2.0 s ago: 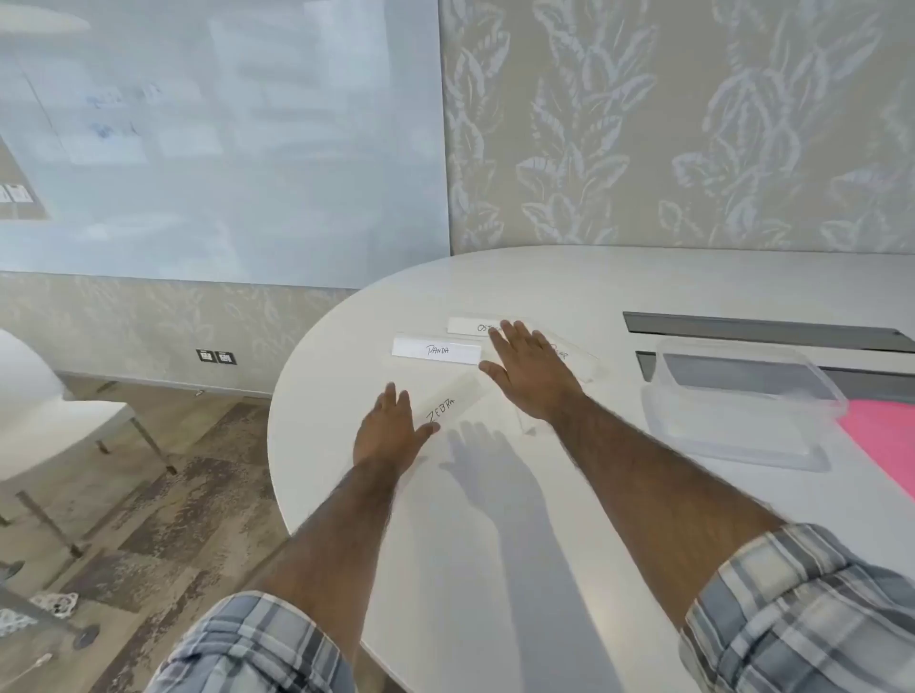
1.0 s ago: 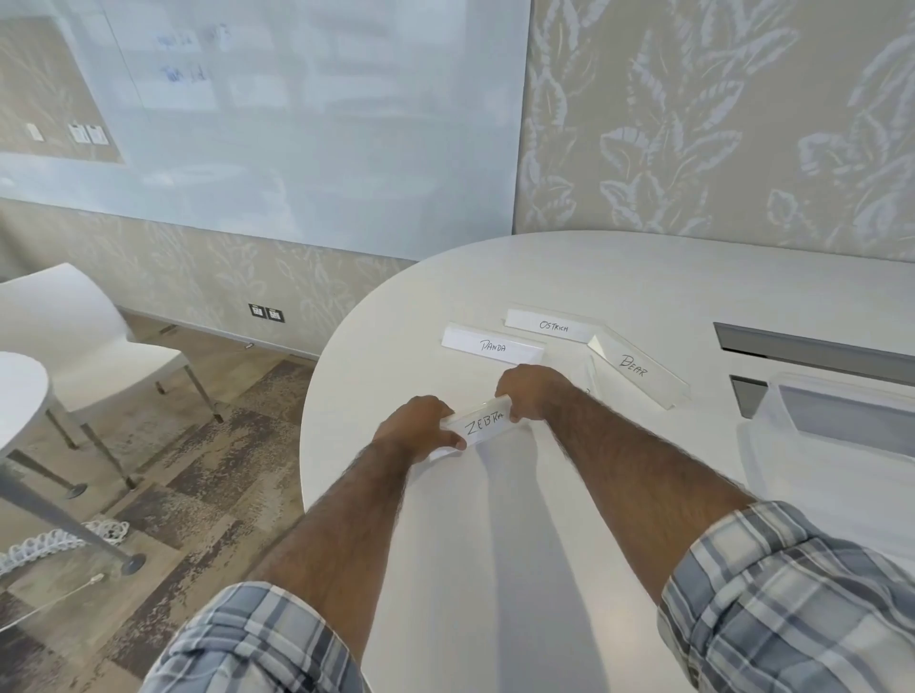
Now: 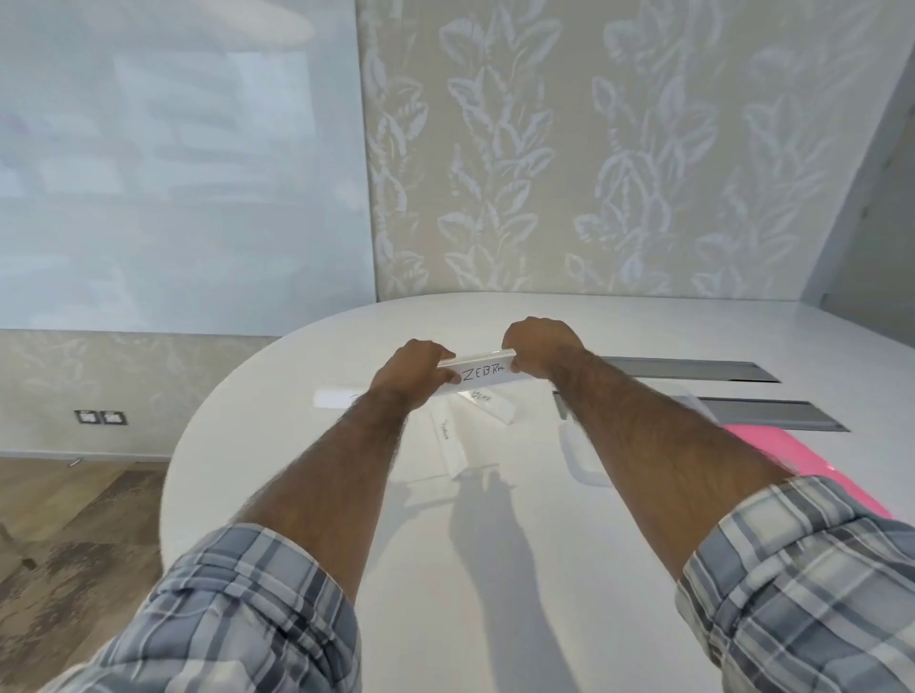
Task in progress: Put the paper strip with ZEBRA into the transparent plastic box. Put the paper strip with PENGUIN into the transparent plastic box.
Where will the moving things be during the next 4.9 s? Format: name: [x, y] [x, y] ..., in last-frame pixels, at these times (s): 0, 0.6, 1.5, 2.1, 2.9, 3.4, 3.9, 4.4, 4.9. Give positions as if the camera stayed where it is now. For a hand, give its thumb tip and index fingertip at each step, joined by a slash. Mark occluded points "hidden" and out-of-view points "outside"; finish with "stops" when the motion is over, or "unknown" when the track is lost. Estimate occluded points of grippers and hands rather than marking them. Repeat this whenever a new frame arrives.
ZEBRA paper strip: [480, 372] [651, 376] [638, 402] [627, 426] stops
PENGUIN paper strip: [450, 440] [450, 440] [450, 440] [450, 440] [450, 440] [450, 440] [450, 440] [447, 436] [471, 442]
left hand: [455, 380]/[456, 372] [626, 379]/[623, 365] [619, 402]/[612, 389] [600, 421]/[597, 411] [610, 381]/[600, 374] [490, 367]/[483, 349] [440, 392]/[452, 370] [426, 404]/[443, 383] [443, 422]/[456, 396]
right hand: [522, 366]/[515, 354] [686, 377]/[678, 360] [671, 398]/[665, 388] [663, 409]/[655, 409] [640, 382]/[645, 378] [542, 370]/[553, 365] [466, 413]/[486, 409] [450, 449]/[468, 441] [506, 440]/[505, 434]

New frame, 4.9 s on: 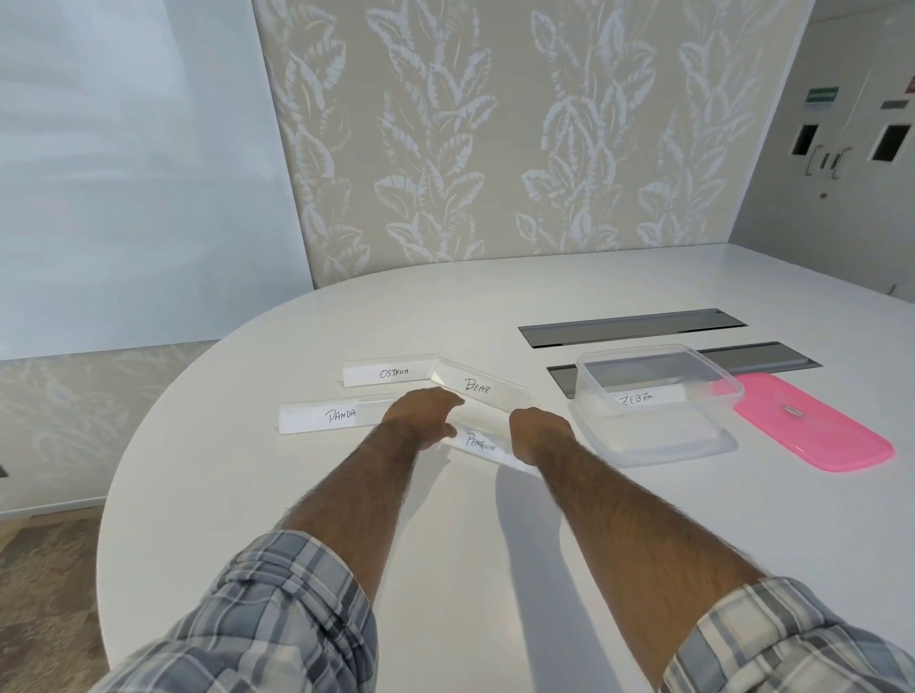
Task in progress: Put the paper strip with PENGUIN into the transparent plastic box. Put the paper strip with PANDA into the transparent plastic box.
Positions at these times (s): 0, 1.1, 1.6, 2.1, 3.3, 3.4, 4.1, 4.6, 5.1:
PENGUIN paper strip: [482, 443] [500, 397] [591, 362] [655, 379] [663, 417] [662, 419] [656, 424] stops
left hand: [453, 429]/[460, 395] [470, 406]/[471, 381] [570, 370]/[565, 351] [634, 383]/[623, 359] [632, 411]/[620, 404] [634, 418]/[618, 407] [635, 399]/[628, 394] [542, 369]/[524, 346] [354, 396]/[336, 367]
right hand: [532, 438]/[525, 430] [556, 386]/[540, 375] [662, 341]/[638, 338] [707, 363]/[688, 353] [695, 395]/[709, 388] [693, 398]/[706, 389] [692, 392]/[679, 381] [606, 362]/[610, 343] [451, 382]/[461, 356]

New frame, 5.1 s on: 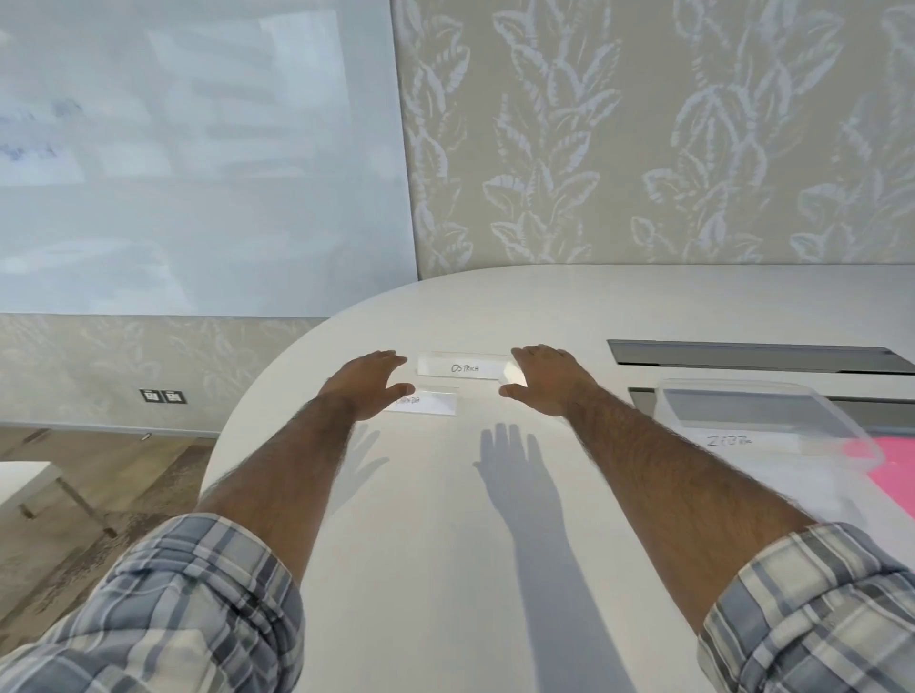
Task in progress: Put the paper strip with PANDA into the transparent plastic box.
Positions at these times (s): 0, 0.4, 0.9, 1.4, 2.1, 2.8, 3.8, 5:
PANDA paper strip: [420, 403] [420, 403] [409, 399] [411, 399] [436, 393] [613, 383] [736, 410] [724, 435]
left hand: [409, 385]/[401, 355] [383, 401]/[383, 368] [383, 401]/[388, 378] [378, 405]/[382, 385] [402, 398]/[407, 376] [577, 398]/[575, 371] [707, 414]/[695, 390] [701, 432]/[690, 412]
right hand: [504, 386]/[520, 362] [447, 388]/[469, 367] [438, 396]/[448, 372] [437, 401]/[442, 385] [472, 392]/[473, 372] [674, 383]/[660, 358] [816, 405]/[799, 387] [794, 426]/[776, 416]

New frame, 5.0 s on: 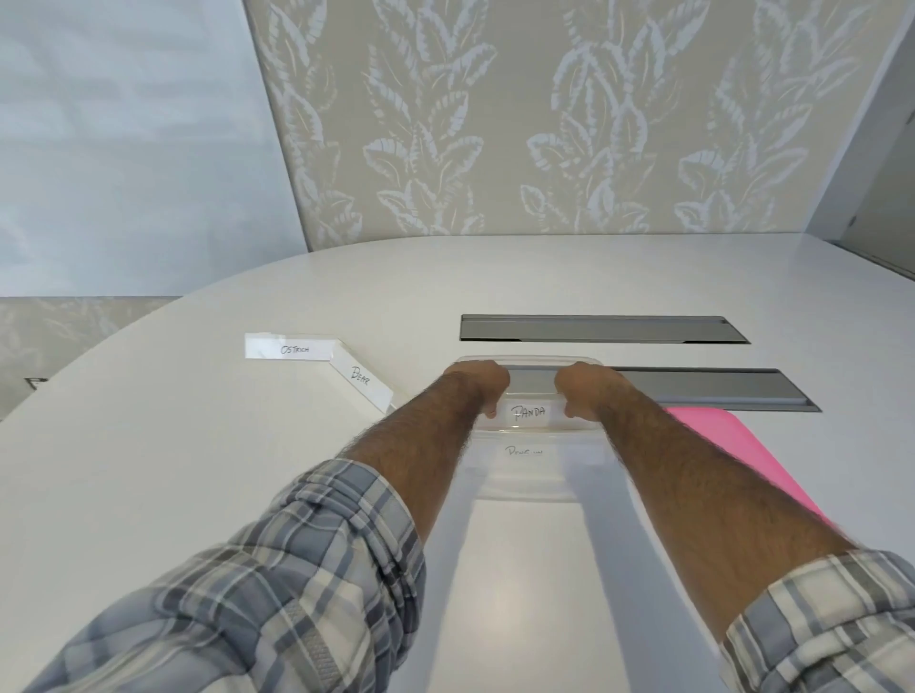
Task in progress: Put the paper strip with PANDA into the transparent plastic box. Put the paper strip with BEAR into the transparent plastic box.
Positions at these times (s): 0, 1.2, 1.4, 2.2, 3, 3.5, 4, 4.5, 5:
BEAR paper strip: [362, 379] [362, 379] [362, 379] [366, 387] [366, 408] [351, 395] [392, 367] [501, 361] [534, 395]
left hand: [485, 411]/[486, 390] [302, 350]/[309, 327] [284, 347]/[296, 328] [307, 363]/[324, 336] [311, 403]/[334, 376] [293, 394]/[314, 368] [329, 378]/[345, 346] [448, 368]/[455, 334] [482, 394]/[485, 373]
right hand: [580, 401]/[571, 391] [366, 365]/[392, 362] [352, 363]/[369, 364] [396, 387]/[396, 386] [385, 417]/[392, 397] [380, 401]/[383, 375] [439, 374]/[434, 343] [566, 367]/[554, 331] [592, 399]/[579, 368]

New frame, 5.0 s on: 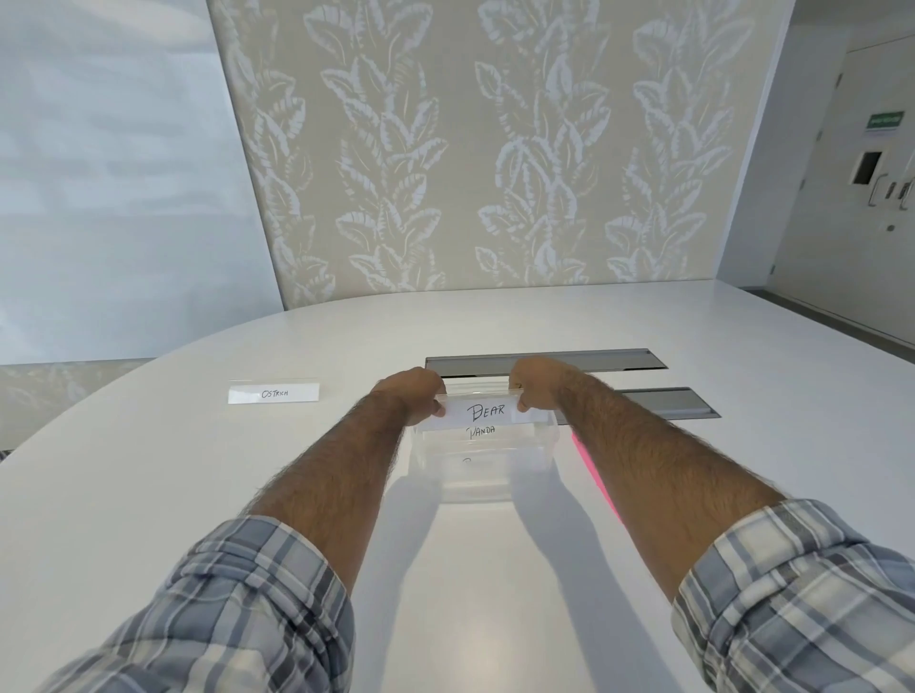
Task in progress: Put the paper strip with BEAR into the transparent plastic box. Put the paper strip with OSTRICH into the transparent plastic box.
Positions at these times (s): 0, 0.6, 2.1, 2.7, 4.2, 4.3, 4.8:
BEAR paper strip: [482, 410] [487, 435] [490, 457] stops
left hand: [438, 410]/[441, 395] [442, 429]/[448, 423] [446, 420]/[448, 415] [302, 392]/[294, 352] [241, 397]/[251, 376] [241, 400]/[251, 380] [237, 403]/[249, 388]
right hand: [525, 408]/[516, 385] [531, 431]/[524, 415] [509, 422]/[509, 408] [388, 393]/[400, 371] [288, 390]/[303, 372] [292, 392]/[303, 376] [298, 395]/[301, 384]

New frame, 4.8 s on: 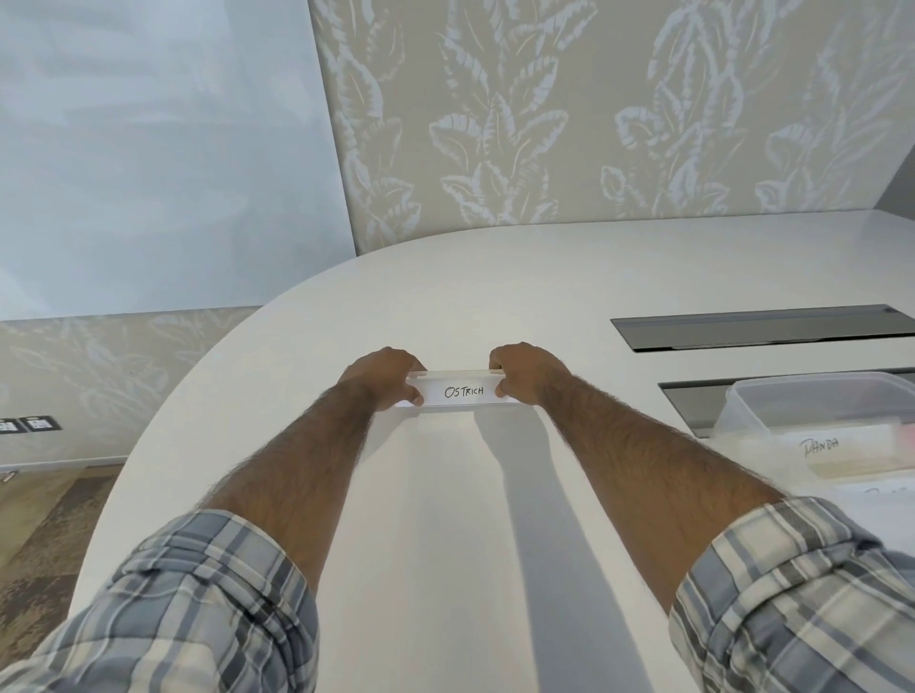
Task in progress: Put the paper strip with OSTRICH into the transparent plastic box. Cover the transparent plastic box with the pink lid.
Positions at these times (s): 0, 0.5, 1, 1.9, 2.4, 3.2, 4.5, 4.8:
OSTRICH paper strip: [459, 390] [494, 388] [734, 384] outside [880, 417] [853, 443] outside outside
left hand: [418, 401]/[421, 376] [444, 405]/[449, 374] [655, 409]/[643, 368] [866, 424]/[825, 376] [799, 425]/[778, 386] [781, 447]/[758, 411] outside/[892, 329] outside
right hand: [505, 388]/[498, 369] [551, 380]/[540, 357] [789, 375]/[767, 340] outside [913, 408]/[871, 376] [884, 426]/[844, 409] outside outside

